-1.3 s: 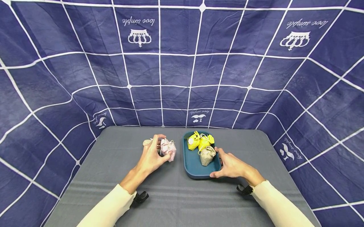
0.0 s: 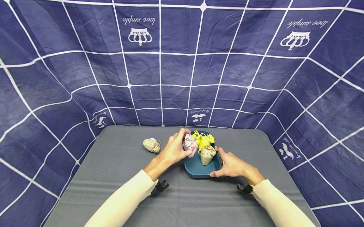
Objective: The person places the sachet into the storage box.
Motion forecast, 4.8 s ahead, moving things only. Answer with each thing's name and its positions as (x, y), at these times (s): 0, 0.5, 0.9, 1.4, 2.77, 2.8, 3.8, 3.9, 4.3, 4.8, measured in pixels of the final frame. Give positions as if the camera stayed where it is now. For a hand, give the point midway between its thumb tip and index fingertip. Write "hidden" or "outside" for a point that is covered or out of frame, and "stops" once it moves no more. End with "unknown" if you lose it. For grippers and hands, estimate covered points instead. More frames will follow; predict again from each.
pink drawstring sachet: (191, 144) (196, 145) (197, 145) (197, 153) stops
left hand: (190, 142) (195, 143) (196, 144) (197, 147) (165, 140) (165, 140) (150, 152) (149, 152) (149, 154) (146, 155)

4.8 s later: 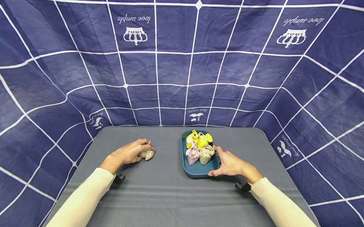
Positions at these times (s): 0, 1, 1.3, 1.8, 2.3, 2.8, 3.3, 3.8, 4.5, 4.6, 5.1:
beige drawstring sachet: (147, 153) (148, 151) (151, 151) (159, 149) (170, 150) (181, 154) (191, 156) (198, 158) (203, 159) stops
left hand: (144, 156) (147, 153) (151, 152) (160, 152) (171, 152) (183, 156) (193, 158) (201, 160) (204, 161) stops

